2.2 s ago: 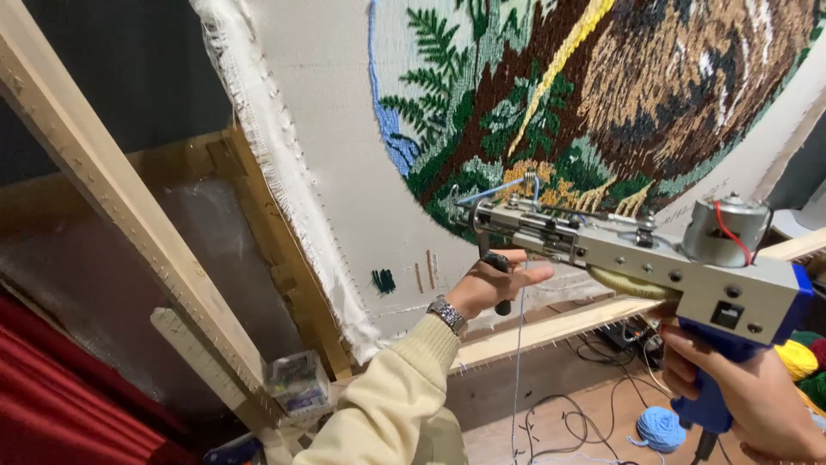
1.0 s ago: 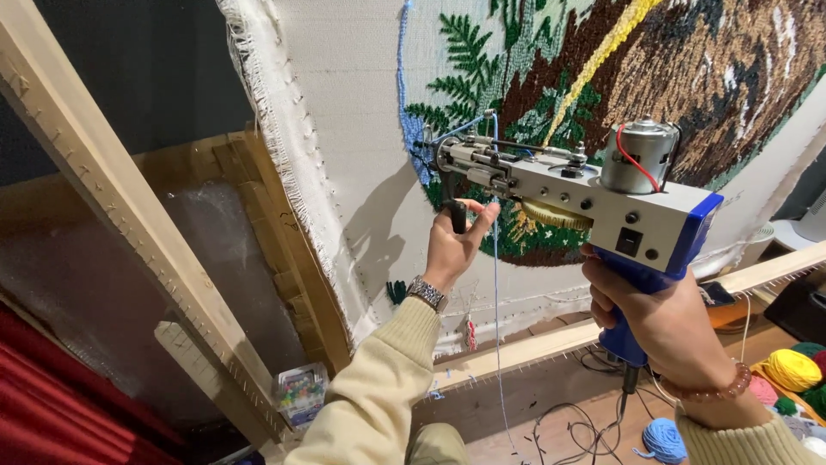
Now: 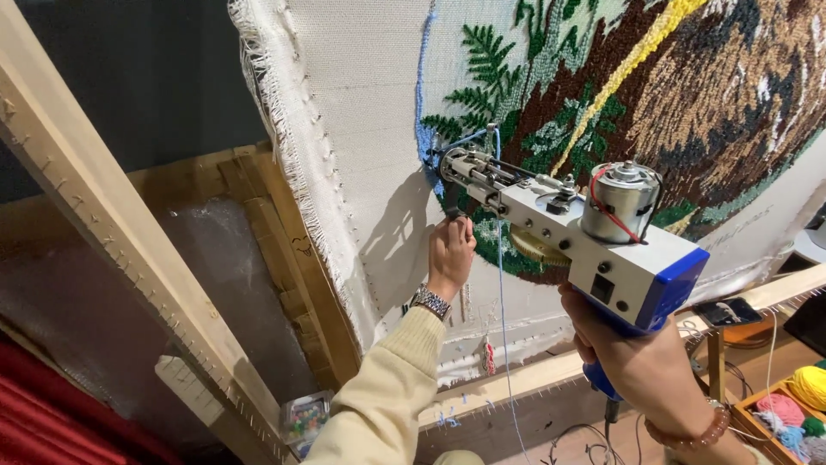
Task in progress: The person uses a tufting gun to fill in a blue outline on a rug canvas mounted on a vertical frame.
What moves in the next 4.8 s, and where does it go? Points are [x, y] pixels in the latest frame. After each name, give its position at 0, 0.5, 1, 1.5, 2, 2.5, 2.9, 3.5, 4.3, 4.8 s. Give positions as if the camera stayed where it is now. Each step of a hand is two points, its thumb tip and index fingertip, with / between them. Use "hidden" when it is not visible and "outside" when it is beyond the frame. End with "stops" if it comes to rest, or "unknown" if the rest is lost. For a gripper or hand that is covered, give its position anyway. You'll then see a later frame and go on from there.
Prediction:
white and blue tufting gun: [576, 240] [569, 237] [590, 233] [571, 239] [556, 237] [555, 241] [557, 233] [558, 226] [638, 246] [670, 247]
left hand: [471, 226]/[472, 237] [465, 218]/[467, 238] [462, 219]/[469, 241] [460, 215]/[466, 241] [459, 209]/[457, 238] [458, 209]/[457, 236] [455, 199]/[455, 232] [455, 198]/[454, 227] [530, 222]/[539, 226] [552, 227]/[564, 220]
right hand: [569, 302]/[573, 307] [560, 296]/[568, 307] [609, 267]/[599, 288] [565, 309]/[568, 291] [554, 299]/[558, 315] [551, 300]/[556, 318] [549, 290]/[561, 328] [549, 280]/[557, 313] [636, 307]/[618, 286] [664, 309]/[638, 286]

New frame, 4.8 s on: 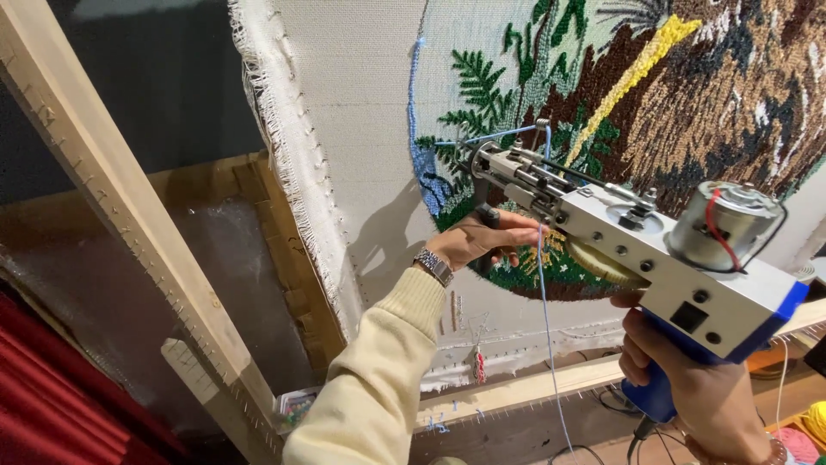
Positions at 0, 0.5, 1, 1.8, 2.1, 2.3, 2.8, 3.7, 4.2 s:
white and blue tufting gun: [643, 261] [667, 267] [702, 270] [640, 246] [620, 247] [612, 243] [582, 234] [556, 229] [611, 250]
left hand: [533, 237]/[549, 230] [547, 246]/[562, 228] [554, 256]/[568, 256] [522, 255]/[534, 254] [517, 252]/[529, 253] [515, 254]/[523, 257] [512, 240]/[521, 232] [492, 206]/[492, 210] [518, 228]/[535, 231]
right hand: [630, 320]/[611, 297] [656, 325]/[635, 306] [685, 330]/[661, 308] [629, 315]/[610, 296] [611, 311]/[599, 298] [604, 309]/[591, 293] [572, 303]/[567, 289] [537, 284]/[538, 299] [598, 318]/[588, 291]

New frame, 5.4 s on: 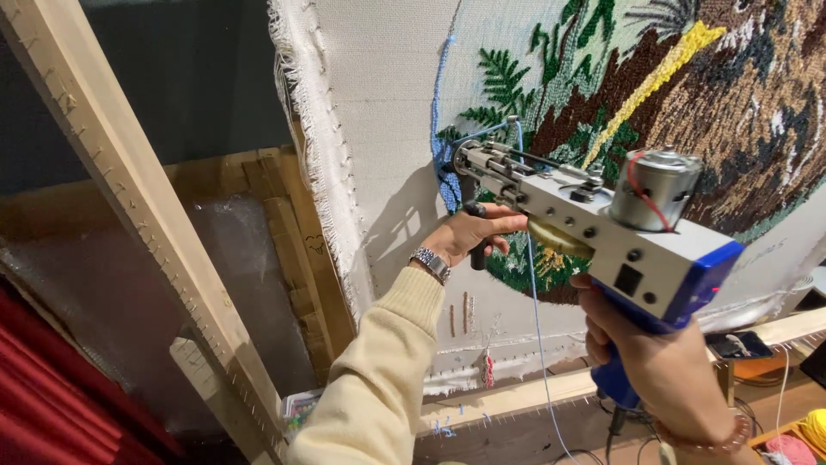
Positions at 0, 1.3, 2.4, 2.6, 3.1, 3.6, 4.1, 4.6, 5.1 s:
white and blue tufting gun: [596, 232] [599, 210] [694, 246] [722, 255] [723, 287] [716, 301] [721, 313] [747, 306] [713, 305]
left hand: [525, 222]/[529, 221] [525, 199]/[531, 203] [567, 224]/[568, 228] [576, 231]/[584, 223] [450, 165]/[441, 148] [436, 146]/[435, 146] [446, 163]/[450, 160] [452, 160]/[450, 162] [447, 183]/[429, 149]
right hand: [583, 302]/[575, 289] [583, 274]/[578, 264] [674, 313]/[650, 290] [695, 320]/[670, 297] [713, 351]/[682, 320] [708, 367]/[676, 338] [704, 384]/[687, 358] [745, 381]/[710, 345] [696, 368]/[668, 339]

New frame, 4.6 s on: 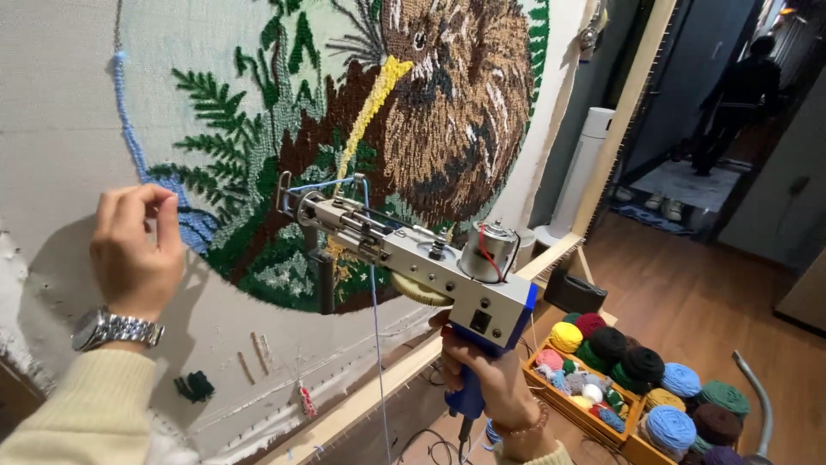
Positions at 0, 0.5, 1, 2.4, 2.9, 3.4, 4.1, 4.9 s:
white and blue tufting gun: [445, 284] [430, 288] [415, 295] [423, 287] [417, 289] [396, 272] [364, 264] [343, 265]
left hand: [168, 199]/[168, 200] [167, 226]/[124, 191] [167, 208]/[145, 188] [326, 293]/[331, 297] [319, 307]/[320, 316] [301, 279]/[297, 284] [289, 262]/[284, 275] [284, 256]/[275, 259]
right hand: [450, 344]/[433, 321] [427, 345]/[410, 325] [414, 348]/[397, 330] [424, 329]/[410, 317] [418, 333]/[404, 323] [397, 325]/[385, 313] [361, 315]/[355, 304] [338, 315]/[335, 311]

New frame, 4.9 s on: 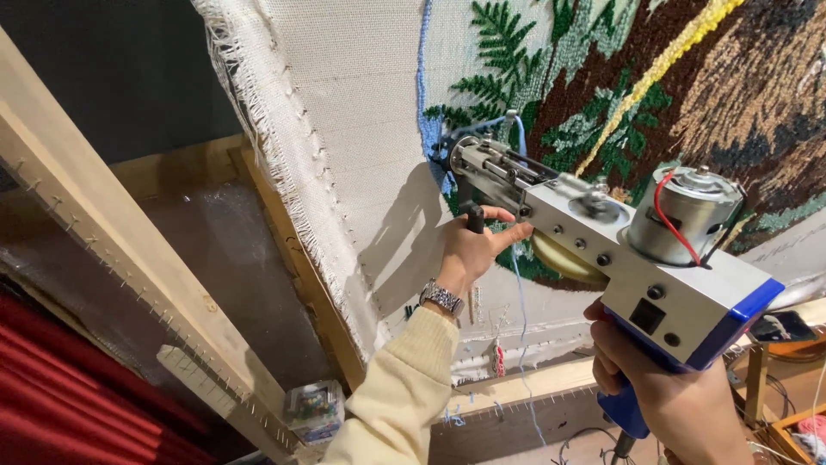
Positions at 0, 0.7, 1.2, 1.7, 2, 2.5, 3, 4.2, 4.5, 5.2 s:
white and blue tufting gun: [609, 256] [618, 249] [697, 273] [738, 271] [774, 272] [753, 265] [715, 251] [733, 290] [724, 269] [676, 263]
left hand: [529, 225]/[513, 224] [530, 214]/[518, 219] [558, 243]/[560, 238] [571, 245]/[584, 250] [580, 266]/[581, 271] [575, 253]/[581, 256] [556, 272]/[557, 258] [576, 281]/[574, 278] [574, 266]/[568, 249] [567, 248]/[549, 233]
right hand: [600, 322]/[592, 314] [601, 312]/[589, 298] [678, 340]/[653, 314] [712, 338]/[682, 311] [743, 344]/[710, 315] [745, 351]/[700, 315] [764, 328]/[728, 309] [748, 391]/[743, 357] [731, 369]/[724, 330] [685, 356]/[690, 326]

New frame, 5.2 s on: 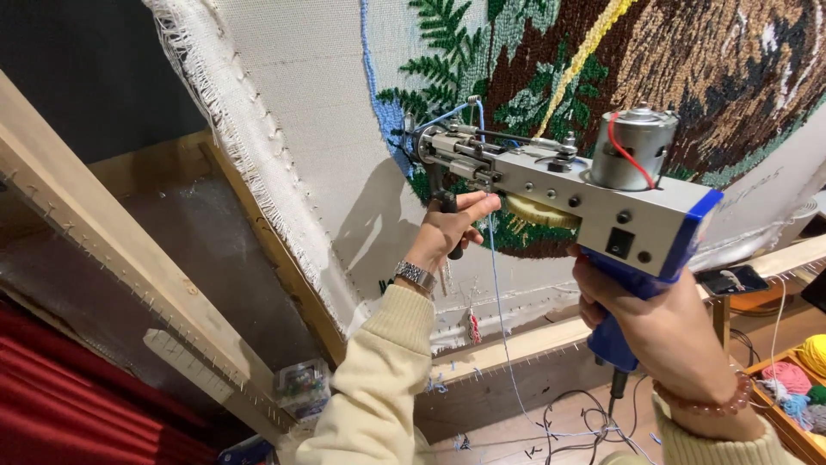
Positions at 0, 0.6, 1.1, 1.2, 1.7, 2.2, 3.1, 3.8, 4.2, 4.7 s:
white and blue tufting gun: [581, 201] [549, 201] [553, 195] [551, 195] [544, 189] [547, 182] [541, 183] [600, 192] [653, 198] [618, 198]
left hand: [498, 199]/[490, 192] [479, 190]/[479, 197] [478, 182]/[478, 179] [480, 178]/[479, 179] [472, 171]/[474, 168] [473, 168]/[465, 163] [459, 163]/[463, 167] [501, 188]/[513, 187] [525, 196]/[528, 198] [514, 202]/[521, 201]
right hand: [576, 271]/[584, 249] [546, 266]/[551, 240] [545, 253]/[549, 228] [544, 253]/[548, 229] [534, 246]/[544, 225] [536, 241]/[540, 231] [512, 250]/[507, 248] [581, 262]/[572, 249] [628, 275]/[608, 255] [604, 274]/[586, 257]

